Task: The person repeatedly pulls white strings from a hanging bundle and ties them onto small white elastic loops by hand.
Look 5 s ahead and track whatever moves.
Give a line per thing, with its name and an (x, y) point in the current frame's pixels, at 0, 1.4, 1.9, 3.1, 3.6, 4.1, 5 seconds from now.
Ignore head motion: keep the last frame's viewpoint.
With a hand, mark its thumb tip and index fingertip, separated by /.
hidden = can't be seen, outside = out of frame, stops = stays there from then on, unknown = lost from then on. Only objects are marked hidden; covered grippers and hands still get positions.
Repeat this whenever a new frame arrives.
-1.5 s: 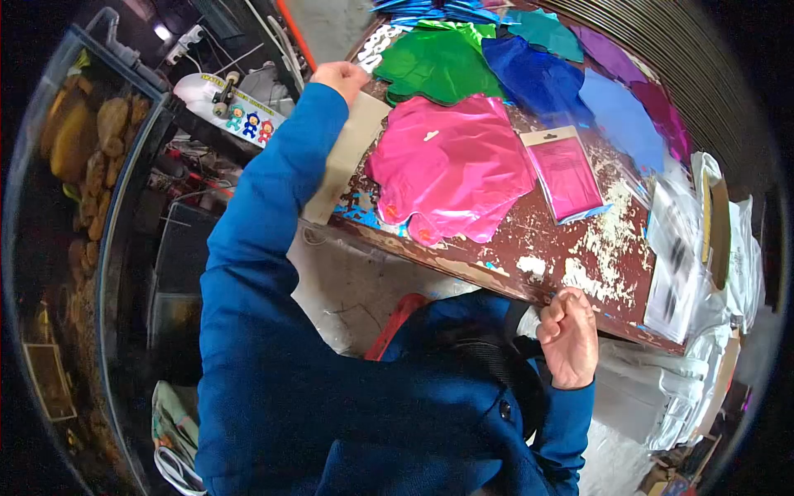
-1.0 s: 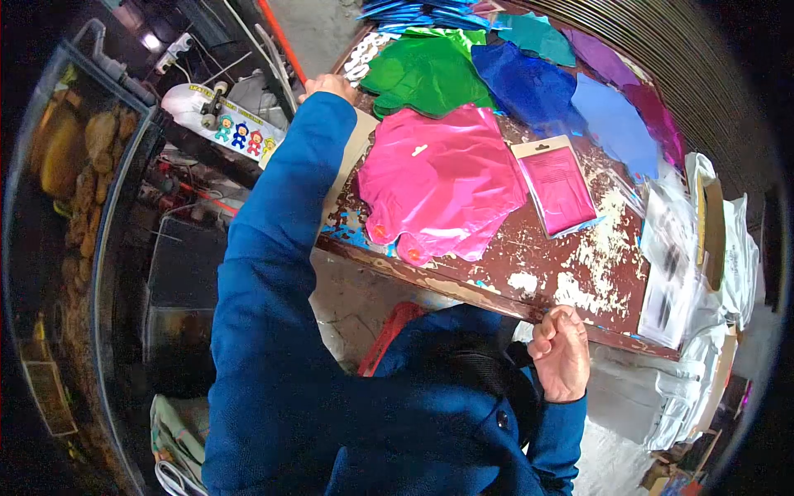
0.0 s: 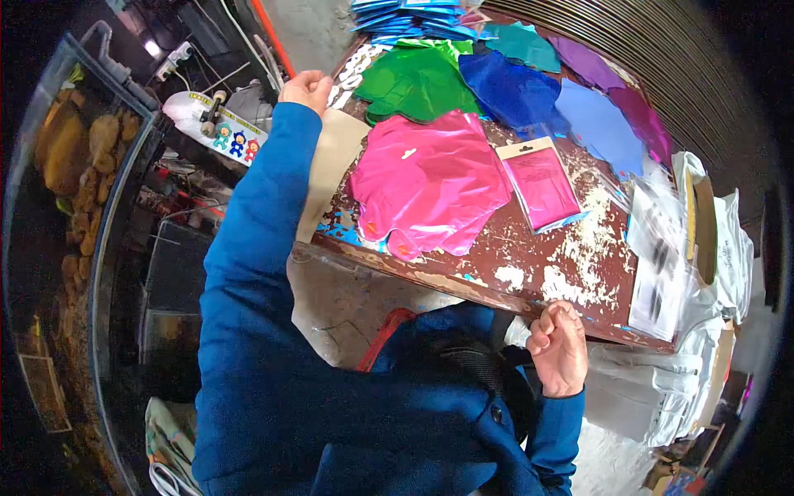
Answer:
left hand: (329, 85)/(322, 82) (571, 390)/(586, 386) (560, 390)/(568, 383) (546, 382)/(539, 377) (558, 385)/(555, 379) (553, 380)/(547, 375) (548, 378)/(538, 372)
right hand: (561, 311)/(556, 309) (582, 410)/(579, 409) (569, 393)/(567, 392) (560, 369)/(559, 366) (566, 371)/(563, 370) (561, 361)/(559, 361) (560, 363)/(559, 363)

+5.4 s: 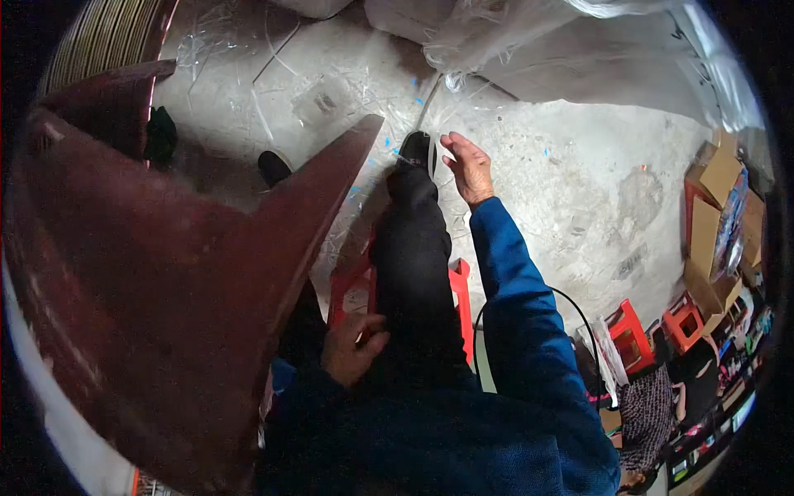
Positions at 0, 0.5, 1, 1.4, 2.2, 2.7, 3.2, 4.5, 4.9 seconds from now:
white string: hidden hidden hidden (449, 174) (419, 432) (360, 476) (326, 467) (298, 478) (292, 458)
left hand: (384, 339)/(380, 321) (375, 334)/(373, 316) (377, 336)/(374, 320) (381, 355)/(380, 332) (406, 424)/(413, 412) (340, 473)/(348, 474) (306, 469)/(312, 469) (271, 481)/(276, 478) (260, 492)/(266, 489)
right hand: (456, 144)/(453, 132) (440, 114)/(440, 105) (450, 131)/(447, 121) (474, 178)/(462, 162) (434, 455)/(424, 446) (371, 489)/(352, 493) (339, 482)/(321, 482) (310, 491)/(298, 495) (306, 490)/outside

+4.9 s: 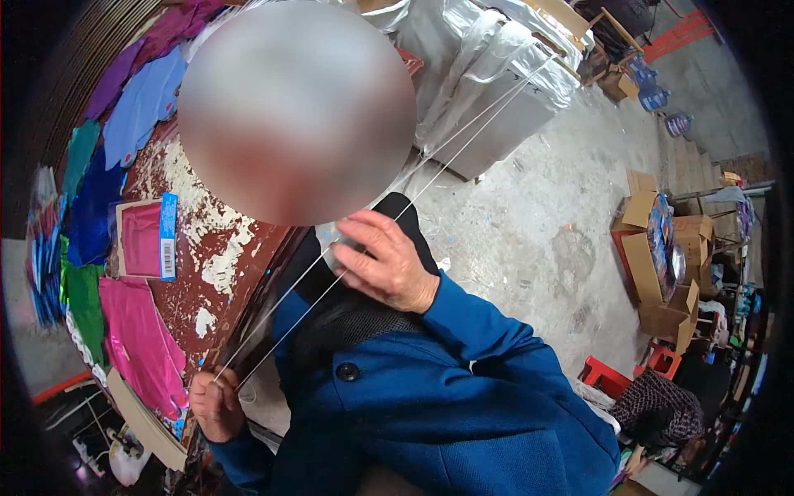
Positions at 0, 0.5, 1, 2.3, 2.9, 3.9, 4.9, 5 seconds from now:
white string: (316, 275) (360, 272) (306, 266) (240, 273) (195, 329) (247, 321) (214, 304) (211, 303)
left hand: (216, 382)/(225, 388) (208, 376)/(215, 379) (203, 367)/(211, 372) (175, 345)/(181, 341) (180, 348)/(194, 341) (231, 327)/(245, 318) (216, 346)/(223, 324) (205, 344)/(208, 303)
right hand: (342, 265)/(335, 246) (377, 252)/(373, 251) (312, 243)/(311, 267) (275, 424)/(270, 412) (240, 420)/(174, 346) (256, 319)/(239, 309) (247, 297)/(246, 306) (248, 296)/(242, 304)

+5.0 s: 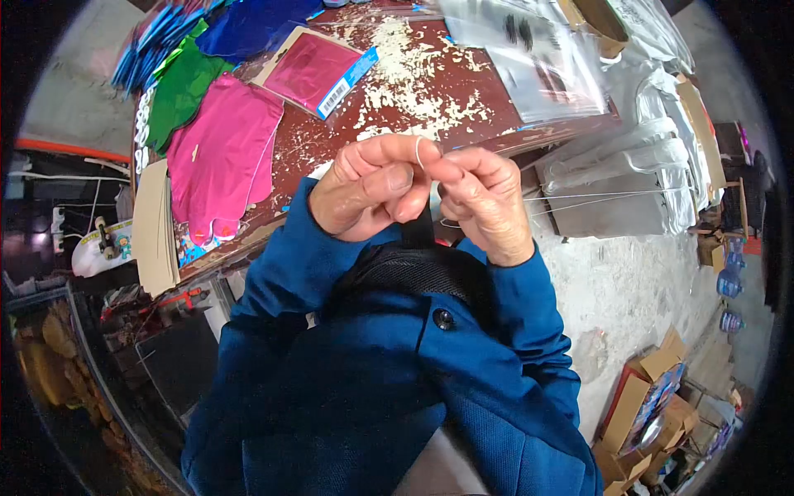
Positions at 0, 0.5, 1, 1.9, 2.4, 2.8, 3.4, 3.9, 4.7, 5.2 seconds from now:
white string: (422, 155) (444, 137) (462, 180) (478, 197) (475, 217) (451, 210) (432, 257) (416, 229) (389, 245) (351, 248)
left hand: (393, 182)/(432, 152) (418, 171)/(446, 112) (447, 243)/(478, 176) (458, 266)/(485, 221) (449, 266)/(473, 233) (427, 287)/(460, 238) (370, 355)/(436, 289) (408, 336)/(422, 244) (365, 354)/(389, 248) (291, 339)/(340, 238)
right hand: (453, 178)/(442, 180) (454, 180)/(448, 176) (469, 206)/(465, 205) (469, 215)/(466, 212) (488, 244)/(488, 236) (474, 234)/(469, 226) (474, 250)/(472, 248) (423, 272)/(422, 268) (397, 289)/(399, 293) (382, 287)/(385, 287)

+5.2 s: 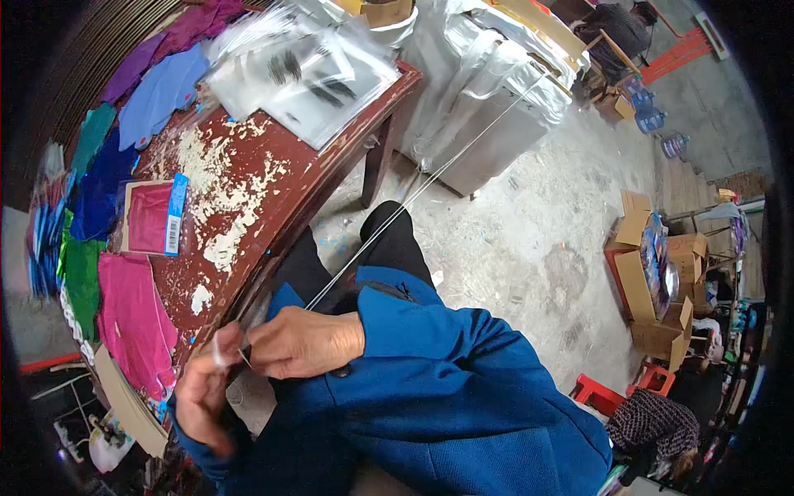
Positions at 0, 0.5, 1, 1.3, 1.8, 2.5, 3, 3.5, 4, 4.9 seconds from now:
white string: (223, 353) (264, 372) (252, 330) (246, 333) (258, 350) (264, 347) (256, 356) (233, 344) (258, 367) (245, 355)
left hand: (217, 438)/(213, 350) (239, 463)/(274, 382) (281, 433)/(262, 335) (249, 451)/(248, 346) (248, 455)/(262, 354) (266, 456)/(262, 353) (290, 434)/(266, 340) (263, 442)/(235, 342) (270, 457)/(267, 351) (256, 467)/(252, 363)
right hand: (270, 366)/(271, 365) (268, 324)/(268, 324) (269, 344)/(268, 345) (275, 319)/(274, 317) (274, 318)/(269, 317) (274, 326)/(268, 327) (262, 344)/(264, 345) (272, 366)/(267, 367) (265, 346)/(260, 348) (256, 328)/(256, 327)

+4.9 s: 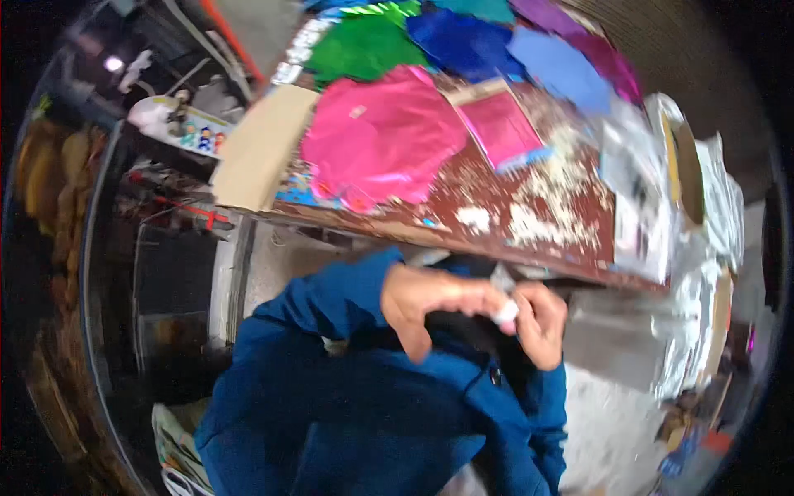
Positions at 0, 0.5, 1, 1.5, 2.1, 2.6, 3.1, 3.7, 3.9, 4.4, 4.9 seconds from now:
white string: (505, 311) (514, 301) (522, 269) (528, 291) (527, 288) (534, 280) (544, 279) (540, 280) (539, 283) (537, 290) (538, 291)
left hand: (399, 377)/(506, 323) (424, 376)/(514, 299) (451, 360)/(525, 269) (467, 347)/(528, 286) (510, 303)/(531, 292) (518, 281)/(534, 264) (523, 263)/(536, 257) (533, 256)/(540, 277) (543, 260)/(541, 288) (543, 279)/(534, 299) (531, 295)/(521, 304)
right hand: (513, 302)/(511, 300) (523, 316)/(520, 317) (502, 309)/(500, 310) (544, 288)/(536, 281) (532, 300)/(522, 295) (545, 287)/(539, 286) (556, 285)/(549, 284) (550, 287)/(546, 286) (550, 289)/(547, 286) (545, 291)/(545, 287) (543, 299)/(540, 295)

